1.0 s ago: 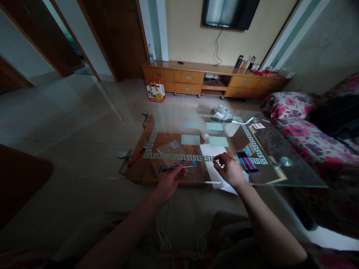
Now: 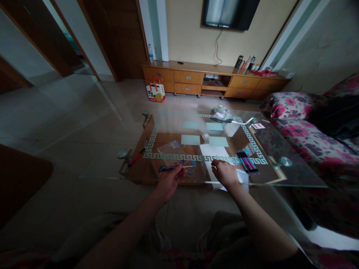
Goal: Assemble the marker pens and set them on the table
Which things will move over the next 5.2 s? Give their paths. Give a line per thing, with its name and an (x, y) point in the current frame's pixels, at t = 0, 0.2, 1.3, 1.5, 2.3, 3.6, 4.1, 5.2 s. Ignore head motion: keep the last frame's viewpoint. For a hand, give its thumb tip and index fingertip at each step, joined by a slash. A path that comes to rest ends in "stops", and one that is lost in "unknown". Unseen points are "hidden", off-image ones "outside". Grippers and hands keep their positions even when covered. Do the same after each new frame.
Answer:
blue marker pen barrel: (171, 169) (171, 169) (175, 170) (176, 170) (192, 169) (188, 170) (188, 170) (192, 173)
left hand: (182, 167)/(181, 166) (181, 167)/(181, 166) (185, 170)/(184, 167) (186, 170)/(185, 167) (192, 176)/(192, 168) (189, 175)/(189, 168) (189, 175)/(188, 168) (192, 176)/(192, 171)
right hand: (214, 167)/(214, 166) (215, 167)/(214, 166) (193, 179)/(189, 164) (194, 176)/(190, 164) (202, 166)/(203, 156) (207, 173)/(205, 172) (212, 171)/(210, 172) (198, 168)/(195, 168)

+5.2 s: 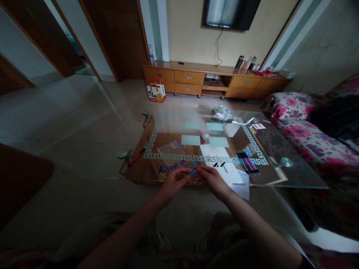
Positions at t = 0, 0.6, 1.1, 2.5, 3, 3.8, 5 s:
blue marker pen barrel: (192, 173) (190, 176) (190, 173) (188, 164) (190, 166) (194, 169) (197, 169)
left hand: (191, 177)/(192, 172) (190, 177)/(191, 167) (187, 173)/(185, 164) (189, 166)/(192, 162) (193, 171)/(195, 169) (197, 176)/(197, 170) (187, 165)/(186, 155)
right hand: (198, 169)/(195, 168) (197, 172)/(194, 172) (197, 172)/(195, 172) (205, 167)/(207, 162) (205, 166)/(205, 159) (205, 172)/(198, 166) (204, 171)/(200, 165)

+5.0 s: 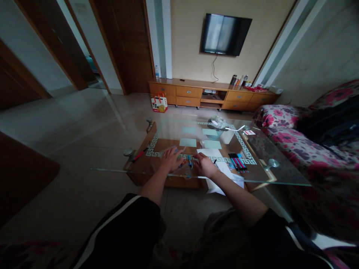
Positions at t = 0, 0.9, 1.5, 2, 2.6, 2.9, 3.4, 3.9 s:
left hand: (183, 158)/(182, 151) (182, 157)/(182, 150) (182, 157)/(182, 150) (181, 157)/(182, 150) (189, 158)/(190, 159) (190, 156)/(189, 156) (190, 159)/(189, 160) (190, 161)/(191, 162)

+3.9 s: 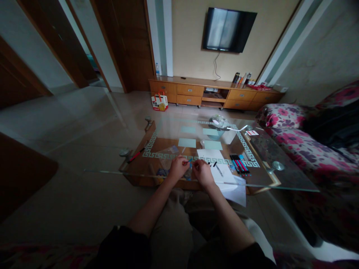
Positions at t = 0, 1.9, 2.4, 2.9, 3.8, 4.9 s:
left hand: (188, 163)/(189, 164) (194, 164)/(197, 163) (190, 159)/(190, 156) stops
right hand: (196, 167)/(193, 166) (201, 159)/(198, 157) (222, 155)/(221, 153) (205, 172)/(203, 170) (205, 172)/(205, 174) (200, 162)/(202, 163)

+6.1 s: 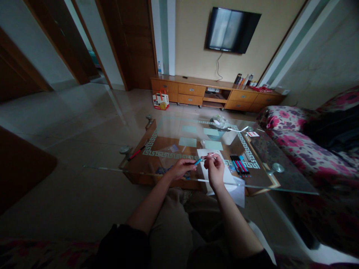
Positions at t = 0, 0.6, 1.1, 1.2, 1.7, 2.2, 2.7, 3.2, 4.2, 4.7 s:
right hand: (210, 157)/(210, 156) (206, 158)/(205, 156) (205, 157)/(203, 157) (204, 157)/(202, 158) (203, 158)/(203, 158) (203, 157)/(202, 158) (202, 158)/(200, 159) (200, 159)/(198, 160) (211, 163)/(209, 158) (208, 167)/(206, 161)

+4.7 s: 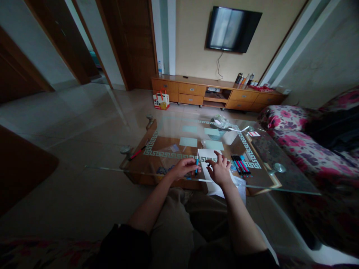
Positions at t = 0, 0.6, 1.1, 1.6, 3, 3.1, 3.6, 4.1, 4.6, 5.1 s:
right hand: (209, 167)/(207, 161) (211, 167)/(209, 160) (211, 164)/(212, 162) (210, 168)/(208, 161) (213, 155)/(212, 152) (213, 155)/(213, 152) (214, 155)/(216, 155) (213, 155)/(215, 154) stops

